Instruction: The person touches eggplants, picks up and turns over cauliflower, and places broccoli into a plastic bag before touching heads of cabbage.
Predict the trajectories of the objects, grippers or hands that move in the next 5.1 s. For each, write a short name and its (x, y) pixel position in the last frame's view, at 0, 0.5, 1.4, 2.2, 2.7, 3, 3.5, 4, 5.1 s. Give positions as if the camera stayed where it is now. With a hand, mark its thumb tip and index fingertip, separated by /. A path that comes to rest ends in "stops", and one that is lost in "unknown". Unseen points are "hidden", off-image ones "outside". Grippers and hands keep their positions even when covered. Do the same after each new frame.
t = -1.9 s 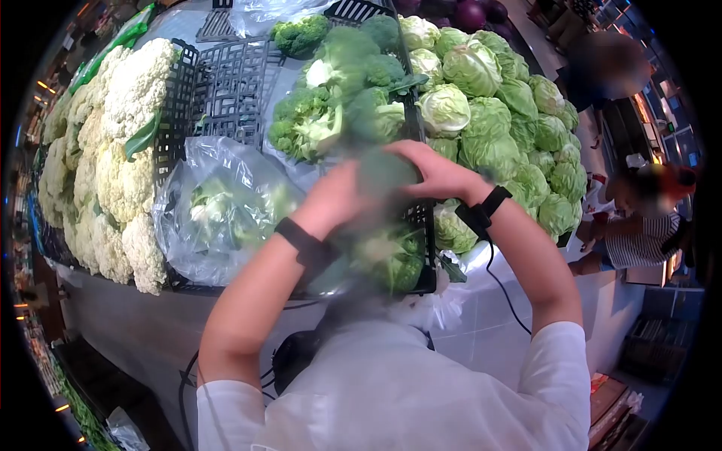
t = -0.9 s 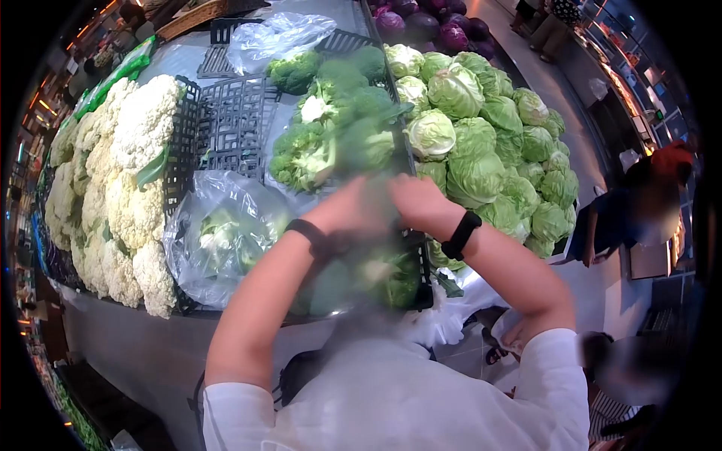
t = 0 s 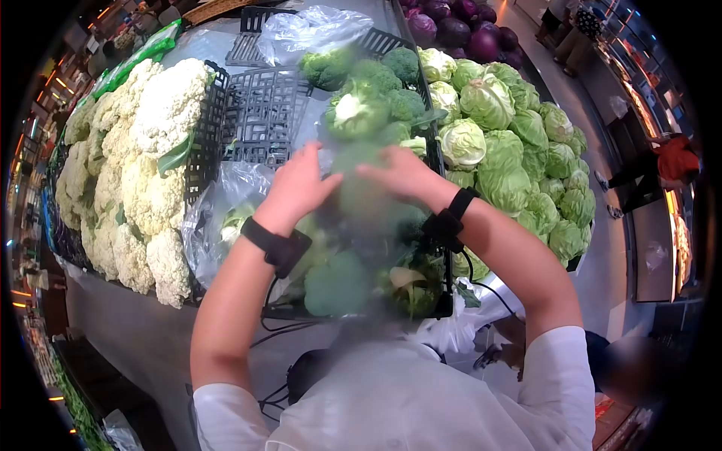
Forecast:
broccoli head with white cut stem: (357, 113) (357, 113) (365, 110) (353, 91) (365, 75) (354, 96) (357, 113) (371, 101) (362, 102)
left hand: (341, 184)/(319, 149) (356, 188)/(325, 142) (360, 113)/(339, 104) (290, 84)/(278, 70) (353, 68)/(316, 62) (353, 86)/(324, 84) (347, 105)/(329, 89) (376, 105)/(368, 73) (357, 121)/(356, 106)
right hand: (364, 172)/(378, 158) (360, 168)/(357, 154) (427, 152)/(422, 148) (388, 121)/(399, 77) (371, 92)/(395, 64) (352, 112)/(360, 92) (355, 123)/(361, 109) (430, 104)/(428, 100) (413, 139)/(413, 123)

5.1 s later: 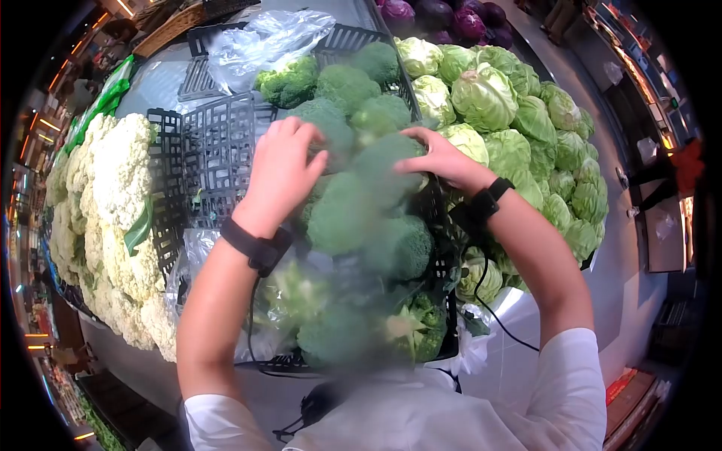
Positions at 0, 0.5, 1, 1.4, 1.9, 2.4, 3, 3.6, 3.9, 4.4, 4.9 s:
small dark green broccoli head: (389, 165) (405, 163) (397, 179) (387, 179) (394, 182) stops
bright green broccoli head: (287, 81) (287, 81) (287, 81) (287, 81) (287, 81) (287, 81) (282, 77) (282, 69) (278, 50) (314, 192) (344, 304)
left hand: (324, 157)/(320, 138) (378, 202)/(386, 137) (373, 203)/(378, 156) (364, 231)/(372, 184) (380, 147)/(373, 119) (390, 144)/(362, 115) (318, 93)/(307, 92) (281, 74)/(256, 67) (266, 33)/(256, 31) (307, 227)/(292, 168) (329, 321)/(319, 277)
right hand: (397, 166)/(397, 139) (412, 179)/(407, 130) (414, 202)/(397, 149) (406, 202)/(390, 157) (387, 146)/(388, 97) (396, 148)/(379, 111) (379, 117)/(377, 78) (294, 77)/(295, 48) (279, 28)/(287, 22) (341, 200)/(352, 154) (362, 313)/(374, 280)

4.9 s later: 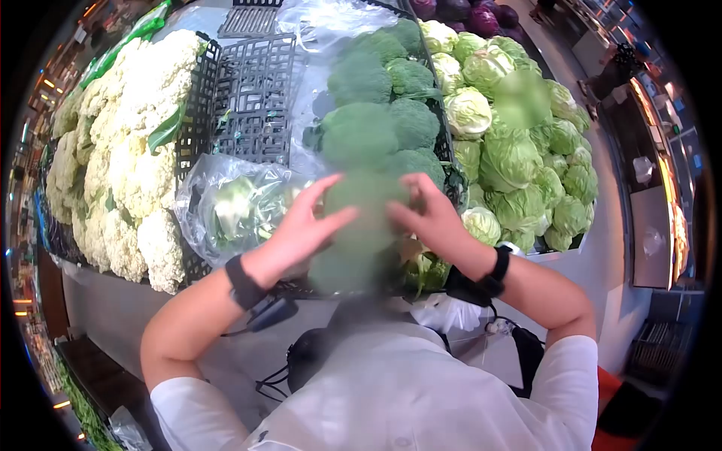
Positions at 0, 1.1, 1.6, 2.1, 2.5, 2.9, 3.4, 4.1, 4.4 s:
bright green broccoli head: (367, 206) (379, 194) (366, 188) stops
dark broccoli head with thick stalk: (422, 271) (422, 271) (422, 260) (459, 235) (427, 241) (414, 246) (415, 249) stops
left hand: (356, 211)/(347, 177) (356, 235)/(374, 172) (421, 277)/(421, 249) (431, 263)/(400, 216) (424, 243)/(399, 217) (412, 247)/(385, 225) (425, 272)/(396, 230) (417, 279)/(409, 238) unknown
right hand: (386, 209)/(395, 189) (416, 242)/(412, 188) (436, 261)/(434, 245) (497, 244)/(474, 224) (465, 231)/(447, 216) (440, 265)/(440, 217) (448, 273)/(442, 233) (442, 273)/(427, 239) (438, 271)/(424, 235)

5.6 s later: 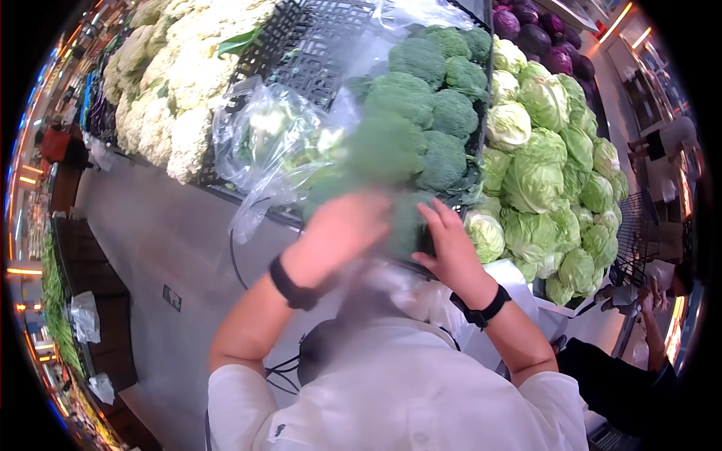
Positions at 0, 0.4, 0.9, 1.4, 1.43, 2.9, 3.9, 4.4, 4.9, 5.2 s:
bright green broccoli head: (387, 147) (387, 147) (387, 147) (387, 147) (387, 147) (389, 150) (389, 101) (374, 168) (373, 152) (373, 149)
blue-green broccoli head: (333, 201) (333, 201) (333, 201) (339, 201) (338, 201) (358, 211) stops
left hand: (379, 229)/(380, 205) (244, 209)/(238, 204) (313, 225)/(308, 209) (338, 228)/(320, 192) (338, 228)/(321, 191) (379, 173)/(356, 125) (373, 102)/(344, 75) (365, 158)/(344, 132) (377, 158)/(360, 123) (371, 163)/(358, 122)
right hand: (422, 250)/(423, 208) (277, 290)/(261, 263) (343, 263)/(336, 242) (350, 216)/(363, 187) (350, 215)/(363, 186) (394, 163)/(434, 156) (427, 79)/(409, 96) (418, 146)/(391, 183) (395, 142)/(377, 168) (382, 150)/(375, 167)

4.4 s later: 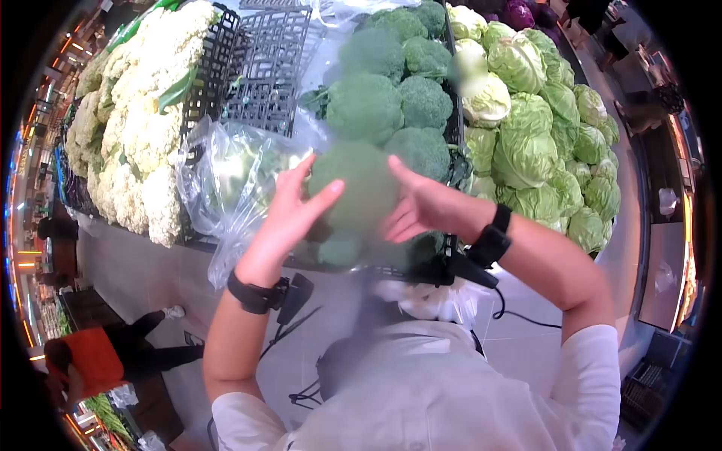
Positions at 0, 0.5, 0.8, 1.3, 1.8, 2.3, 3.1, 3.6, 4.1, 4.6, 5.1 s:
bright green broccoli head: (353, 186) (348, 167) (347, 161) (360, 159) (342, 149) (349, 159) stops
dark broccoli head with thick stalk: (408, 248) (408, 248) (408, 248) (408, 248) (408, 248) (408, 248) (408, 248) (408, 248) (408, 248) (408, 248) (409, 232)
left hand: (338, 187)/(310, 158) (352, 180)/(325, 143) (347, 184)/(323, 141) (354, 186)/(327, 131) (404, 177)/(402, 139) (397, 167)/(386, 125) (421, 173)/(404, 115) (419, 168)/(418, 118) (412, 175)/(419, 122) (410, 155)/(421, 117) (386, 226)/(398, 187)
right hand: (393, 155)/(374, 198) (367, 159)/(356, 186) (356, 168)/(353, 182) (356, 196)/(372, 162) (416, 168)/(402, 132) (444, 172)/(422, 134) (442, 181)/(431, 134) (463, 176)/(451, 129) (439, 185)/(433, 133) (430, 168)/(433, 126) (427, 244)/(423, 193)

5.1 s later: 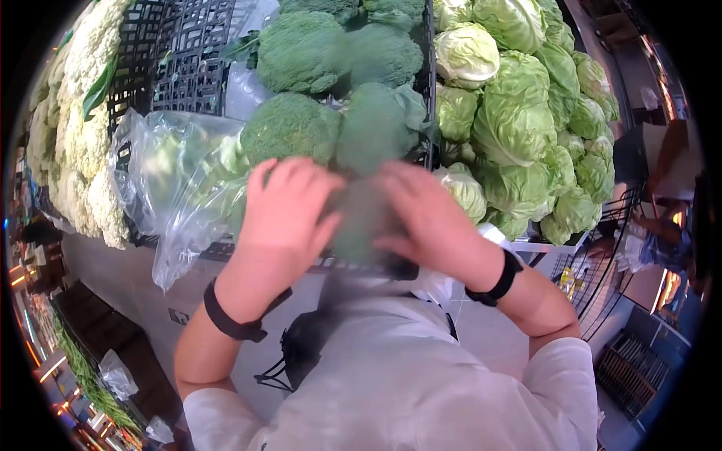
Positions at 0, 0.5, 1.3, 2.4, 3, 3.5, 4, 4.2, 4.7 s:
blue-green broccoli head: (265, 212) (265, 212) (265, 212) (284, 216) (284, 224) stops
left hand: (328, 222)/(341, 174) (358, 264)/(349, 204) (315, 273)/(289, 225) (269, 250)/(251, 200) (257, 264)/(236, 220) (332, 320)/(323, 297) (477, 357)/(480, 342) (476, 365)/(481, 352) (491, 353)/(495, 342)
right hand: (382, 240)/(376, 180) (385, 258)/(363, 200) (368, 270)/(350, 214) (279, 248)/(285, 196) (307, 277)/(318, 236) unknown

